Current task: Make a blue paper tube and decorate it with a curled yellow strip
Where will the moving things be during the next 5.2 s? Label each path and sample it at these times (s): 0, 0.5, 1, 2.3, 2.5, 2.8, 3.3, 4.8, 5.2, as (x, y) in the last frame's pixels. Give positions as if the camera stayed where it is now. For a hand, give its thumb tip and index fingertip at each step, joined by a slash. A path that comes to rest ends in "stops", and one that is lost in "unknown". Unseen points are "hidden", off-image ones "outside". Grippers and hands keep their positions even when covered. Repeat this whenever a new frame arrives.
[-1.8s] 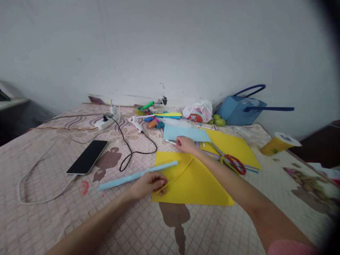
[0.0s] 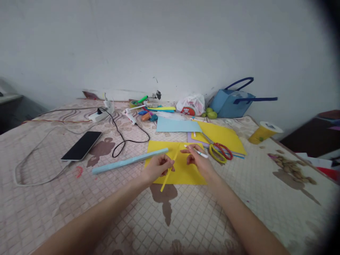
thin yellow paper strip: (171, 167) (181, 181) (167, 199) (156, 202) (155, 203) (155, 202) (148, 206) (144, 210) (145, 209)
white pen: (196, 152) (200, 150) (188, 159) (181, 157) (176, 156) (176, 157) (173, 161) stops
left hand: (176, 162)/(171, 165) (185, 187)/(178, 188) (178, 166)/(174, 168) (175, 165)/(172, 167) (175, 164)/(171, 166) (175, 165)/(171, 167) (176, 165)/(171, 165) (174, 164)/(169, 164) (173, 164)/(170, 163)
right hand: (191, 147)/(189, 149) (189, 149)/(194, 146) (179, 158)/(181, 153) (180, 155)/(178, 159) (178, 158)/(177, 163) (178, 157)/(178, 163) (175, 163)/(176, 167) (174, 164)/(172, 163) (175, 164)/(172, 161)

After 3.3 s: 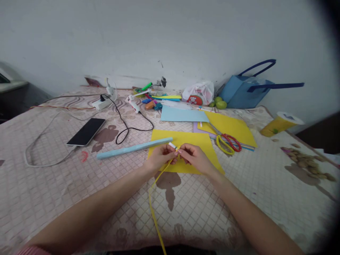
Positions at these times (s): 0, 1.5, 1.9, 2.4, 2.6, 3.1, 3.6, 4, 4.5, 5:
thin yellow paper strip: (151, 191) (147, 195) (148, 194) (147, 190) (146, 189) (146, 190) (143, 191) stops
right hand: (179, 151)/(180, 156) (178, 152)/(176, 152) (179, 153)/(176, 149) (179, 152)/(176, 151) (178, 153)/(176, 153) (179, 153)/(176, 150) (179, 153)/(179, 151) (180, 151)/(180, 149) (183, 150)/(177, 143) (181, 151)/(177, 142)

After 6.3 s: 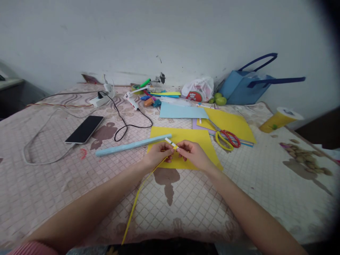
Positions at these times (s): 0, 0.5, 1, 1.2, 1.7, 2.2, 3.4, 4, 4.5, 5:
thin yellow paper strip: (139, 190) (139, 193) (140, 191) (141, 188) (142, 184) (143, 183) (145, 179) (144, 178) (146, 176) (149, 174)

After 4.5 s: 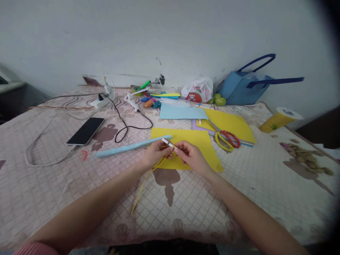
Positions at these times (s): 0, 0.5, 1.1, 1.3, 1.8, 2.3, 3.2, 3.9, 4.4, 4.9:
thin yellow paper strip: (146, 177) (149, 174) (153, 175) (154, 172) (156, 169) (156, 164) (157, 164) (161, 160) (167, 155) (175, 149)
left hand: (176, 148)/(172, 148) (177, 150)/(174, 147) (177, 150)/(174, 147) (176, 149)/(174, 148) (176, 153)/(173, 148) (176, 150)/(172, 151) (176, 152)/(172, 151) (177, 153)/(172, 152) (177, 154)/(172, 153) (176, 154)/(170, 155)
right hand: (176, 150)/(176, 149) (178, 149)/(178, 155) (177, 151)/(175, 153) (177, 149)/(177, 155) (177, 149)/(177, 154) (177, 151)/(177, 147) (177, 150)/(175, 150) (177, 149)/(179, 152) (180, 145)/(182, 156) (181, 144)/(181, 153)

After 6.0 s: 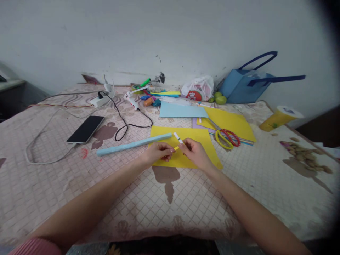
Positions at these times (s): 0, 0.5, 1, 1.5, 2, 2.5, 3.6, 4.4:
white pen: (181, 142) (182, 142) (182, 143) (180, 144) (178, 145) (177, 144) (179, 147) (190, 141)
left hand: (176, 151)/(173, 154) (176, 150)/(172, 154) (176, 150)/(172, 154) (176, 150)/(173, 154) (175, 150)/(172, 153) (176, 149)/(172, 153) (172, 145)/(168, 148) (168, 145)/(166, 148)
right hand: (180, 144)/(183, 151) (181, 143)/(182, 150) (181, 142)/(183, 152) (179, 144)/(179, 154) (177, 147)/(180, 151) (176, 146)/(177, 154) (184, 151)/(178, 141) (196, 142)/(194, 143)

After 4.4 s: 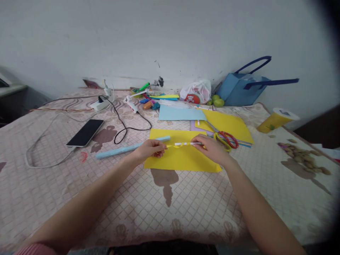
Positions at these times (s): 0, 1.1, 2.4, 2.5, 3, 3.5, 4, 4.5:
thin yellow paper strip: (173, 146) (173, 139) (186, 142) (182, 144) (180, 144) (172, 148) (160, 141) (162, 146)
white pen: (189, 144) (192, 139) (186, 142) (181, 145) (180, 144) (182, 145) (197, 135) (198, 139)
left hand: (167, 147)/(164, 150) (161, 140)/(159, 143) (163, 136)/(163, 134) (167, 139)/(168, 137) (175, 148)/(174, 140) (176, 151)/(177, 147) (165, 140)/(164, 138) (164, 139)/(165, 138)
right hand: (194, 145)/(192, 145) (198, 140)/(195, 140) (192, 143)/(190, 142) (188, 146)/(185, 145) (189, 145)/(184, 143) (186, 147)/(180, 147) (202, 136)/(201, 135) (163, 160)/(162, 154)

